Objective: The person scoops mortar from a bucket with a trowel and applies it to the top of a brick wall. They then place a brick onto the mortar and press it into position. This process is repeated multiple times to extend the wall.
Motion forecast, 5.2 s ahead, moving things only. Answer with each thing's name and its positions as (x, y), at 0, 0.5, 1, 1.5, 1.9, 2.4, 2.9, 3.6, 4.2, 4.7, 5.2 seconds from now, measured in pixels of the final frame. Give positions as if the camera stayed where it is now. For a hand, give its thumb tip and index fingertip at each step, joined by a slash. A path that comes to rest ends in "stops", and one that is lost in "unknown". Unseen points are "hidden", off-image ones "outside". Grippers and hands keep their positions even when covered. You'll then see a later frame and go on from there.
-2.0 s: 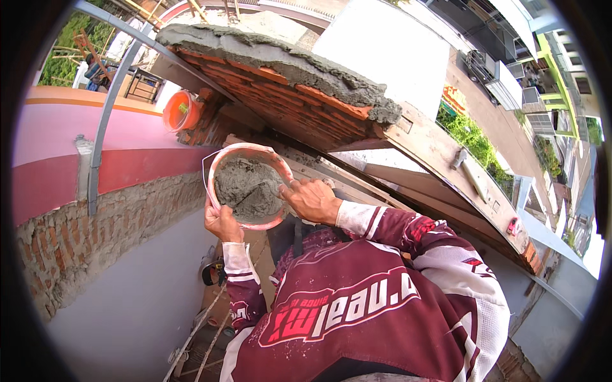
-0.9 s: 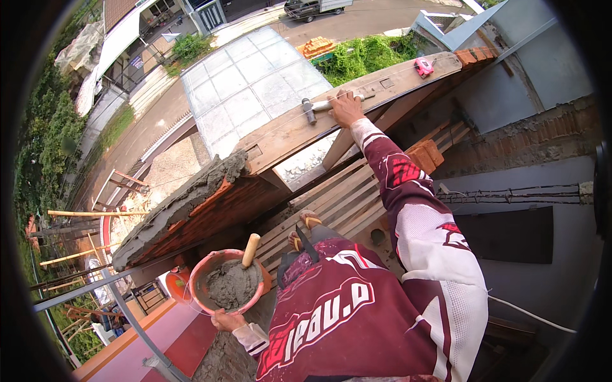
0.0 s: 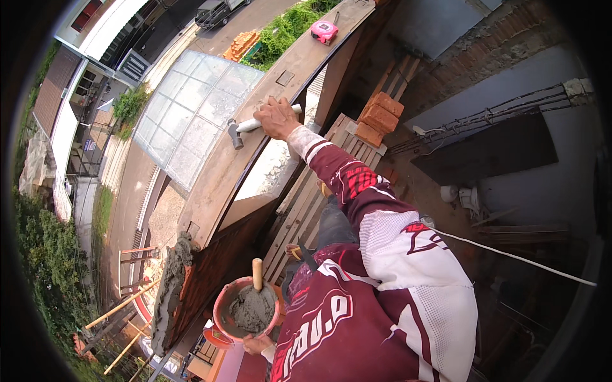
pinkish-orange mortar bucket: (249, 309) (271, 267) (282, 252) (284, 242) (275, 243) (275, 233) (281, 233) (285, 232) (260, 266) (245, 298) (233, 305)
wooden-handled trowel: (257, 280) (290, 240) (309, 233) (312, 225) (301, 232) (300, 231) (308, 233) (311, 218) (272, 261) (269, 294) (234, 279)
white-handled hammer: (251, 125) (315, 71) (305, 28) (382, 78) (366, 159) (360, 153) (363, 161) (360, 157) stops
pink tape measure: (324, 32) (324, 32) (313, 34) (368, 81) (360, 154) (352, 148) stops
left hand: (249, 333)/(250, 335) (267, 295)/(264, 297) (275, 279)/(271, 281) (275, 266)/(274, 268) (268, 265)/(264, 264) (276, 248)/(271, 250) (276, 242)/(269, 246) (274, 257)/(273, 256) (262, 286)/(265, 293) (242, 316)/(229, 312) (240, 320)/(234, 318)
right hand: (264, 119)/(262, 121) (323, 80)/(322, 70) (311, 38)/(322, 33) (365, 88)/(371, 89) (357, 156)/(359, 160) (353, 151)/(356, 155) (366, 155)/(367, 157) (319, 218)/(320, 210) (290, 256)/(285, 251) (273, 294)/(275, 285) (250, 273)/(249, 264)

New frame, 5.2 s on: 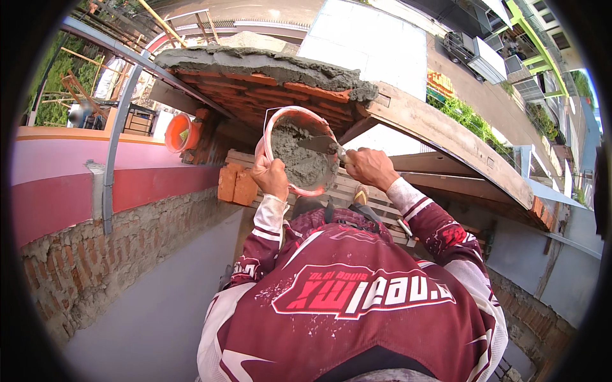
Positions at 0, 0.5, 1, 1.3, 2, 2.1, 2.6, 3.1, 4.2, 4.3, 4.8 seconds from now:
pinkish-orange mortar bucket: (299, 152) (332, 163) (344, 169) (338, 170) (342, 155) (338, 156) (353, 149) (356, 157) (359, 157) (356, 159) (348, 164)
wooden-handled trowel: (330, 148) (356, 185) (403, 105) (412, 100) (352, 166) (352, 181) (369, 159) (373, 170) (403, 153) (414, 134) (433, 138)
left hand: (277, 163)/(278, 156) (303, 172)/(299, 178) (317, 180)/(314, 184) (313, 181)/(310, 182) (316, 155)/(318, 151) (311, 153)/(311, 156) (328, 150)/(329, 149) (326, 159)/(322, 164) (332, 165)/(327, 170) (326, 164)/(322, 169) (323, 171)/(322, 166)
right hand: (349, 166)/(354, 163) (366, 192)/(368, 194) (418, 121)/(416, 120) (415, 130)/(415, 118) (361, 174)/(365, 172) (360, 183)/(363, 184) (380, 169)/(384, 168) (389, 184)/(385, 175) (420, 163)/(418, 168) (429, 144)/(429, 152) (439, 159)/(438, 146)

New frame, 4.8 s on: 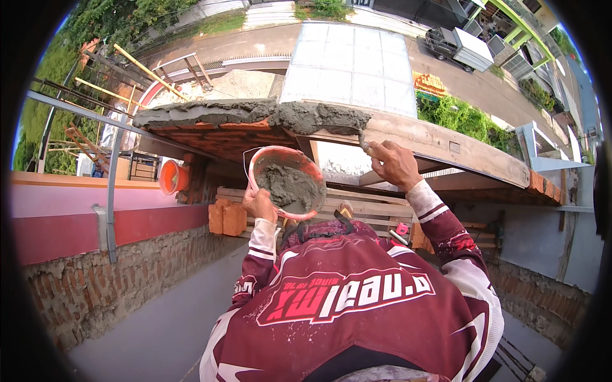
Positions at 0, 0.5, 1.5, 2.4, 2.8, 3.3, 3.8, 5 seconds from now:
pinkish-orange mortar bucket: (287, 182) (286, 177) (288, 170) (294, 181) (302, 176) (291, 181) (284, 185) (287, 173)
wooden-handled trowel: (363, 138) (307, 166) (310, 175) (307, 206) (321, 194) (391, 130) (344, 161) (296, 184)
left hand: (264, 193)/(262, 188) (262, 180)/(263, 169) (269, 172)/(267, 154) (269, 178)/(266, 159) (276, 180)/(267, 184) (267, 191)/(262, 191) (262, 186)/(260, 180) (262, 168)/(264, 158)
right hand: (375, 158)/(371, 144) (319, 181)/(321, 176) (323, 183)/(325, 180) (313, 210)/(318, 215) (335, 200)/(337, 204) (402, 141)/(401, 136) (362, 177)/(360, 169) (312, 189)/(316, 187)

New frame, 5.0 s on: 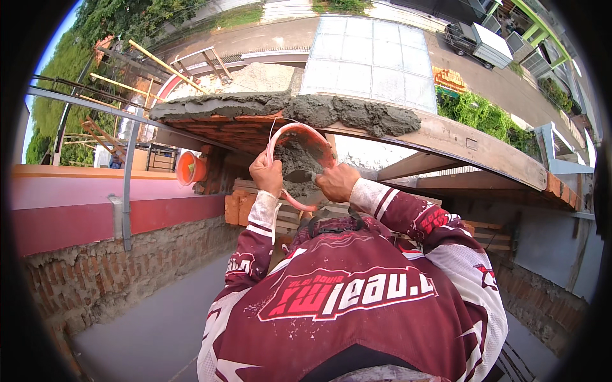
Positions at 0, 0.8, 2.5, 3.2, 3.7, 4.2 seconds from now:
pinkish-orange mortar bucket: (300, 165) (298, 169) (304, 163) (328, 178) (308, 177) (304, 171)
wooden-handled trowel: (310, 177) (318, 151) (330, 163) (394, 160) (458, 145) (312, 183)
left hand: (276, 160)/(277, 151) (277, 166)/(273, 172) (288, 161)/(282, 168) (301, 179)/(298, 180) (282, 191)/(277, 192) (276, 179)/(276, 174)
right hand: (326, 182)/(330, 180) (333, 165)/(335, 161) (343, 175)/(344, 171) (414, 171)/(411, 175) (459, 168)/(461, 155) (328, 184)/(330, 179)

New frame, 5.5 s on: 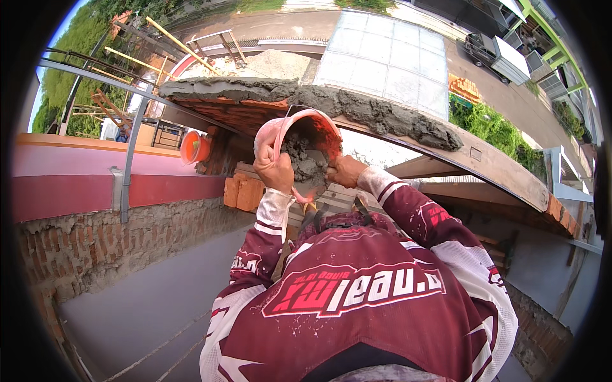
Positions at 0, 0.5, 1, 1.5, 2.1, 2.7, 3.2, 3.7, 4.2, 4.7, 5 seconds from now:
pinkish-orange mortar bucket: (299, 153) (296, 157) (301, 161) (310, 162) (331, 163) (287, 178) (268, 188) (255, 175) (253, 181) (243, 193) (242, 196)
wooden-handled trowel: (321, 169) (326, 143) (312, 171) (323, 187) (378, 167) (494, 158) (444, 173) (422, 157) (339, 123) (339, 121) (382, 130)
left hand: (281, 153)/(278, 156) (278, 163)/(276, 166) (268, 164)/(268, 151) (291, 156)/(291, 156) (296, 171)/(288, 172) (262, 191)/(258, 188) (247, 202)/(243, 200) (235, 185)/(234, 185) (236, 189)/(231, 190) (229, 198)/(228, 198) (227, 201)/(226, 202)
right hand: (327, 175)/(333, 175) (341, 161)/(342, 155) (330, 184)/(329, 179) (331, 187)/(337, 193) (397, 177)/(398, 190) (491, 180)/(495, 171) (450, 185)/(440, 185) (427, 162)/(417, 169) (341, 133)/(349, 146) (335, 133)/(350, 142) (376, 141)/(389, 150)

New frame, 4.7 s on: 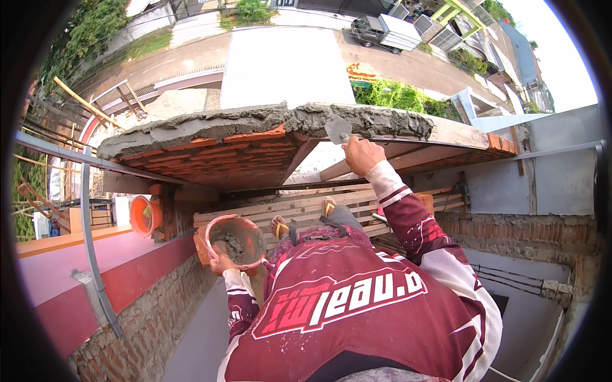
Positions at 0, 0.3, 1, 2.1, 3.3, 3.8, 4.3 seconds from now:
pinkish-orange mortar bucket: (234, 243) (233, 246) (240, 234) (242, 260) (251, 202) (279, 192) (287, 181)
wooden-handled trowel: (341, 135) (376, 132) (426, 135) (278, 103) (262, 187) (284, 206) (294, 192)
left hand: (222, 254)/(221, 256) (220, 258)/(219, 260) (226, 241)/(225, 250) (228, 273)/(234, 276) (231, 220)/(229, 217) (254, 223)/(250, 216) (272, 194)/(271, 187)
right hand: (344, 146)/(354, 150) (376, 143)/(385, 147) (425, 144)/(430, 150) (295, 121)/(299, 116) (283, 196)/(279, 187) (305, 206)/(305, 210) (311, 203)/(306, 195)

